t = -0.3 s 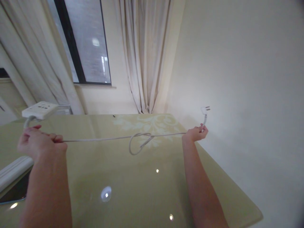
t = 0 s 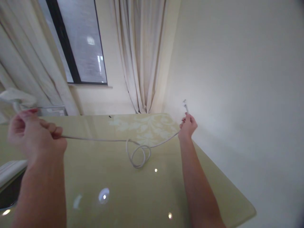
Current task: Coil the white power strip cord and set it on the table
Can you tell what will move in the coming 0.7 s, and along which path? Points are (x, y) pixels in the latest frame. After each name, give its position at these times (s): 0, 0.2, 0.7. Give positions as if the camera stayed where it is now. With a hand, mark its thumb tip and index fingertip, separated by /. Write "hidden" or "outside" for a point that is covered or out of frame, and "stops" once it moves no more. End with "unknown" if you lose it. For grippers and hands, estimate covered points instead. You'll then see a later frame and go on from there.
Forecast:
white power strip with cord: (128, 141) (130, 140) (139, 138)
left hand: (30, 107)/(39, 112) (75, 101)/(83, 104) (140, 122)/(132, 127)
right hand: (186, 113)/(180, 112) (156, 113)/(154, 114) (144, 114)/(134, 112)

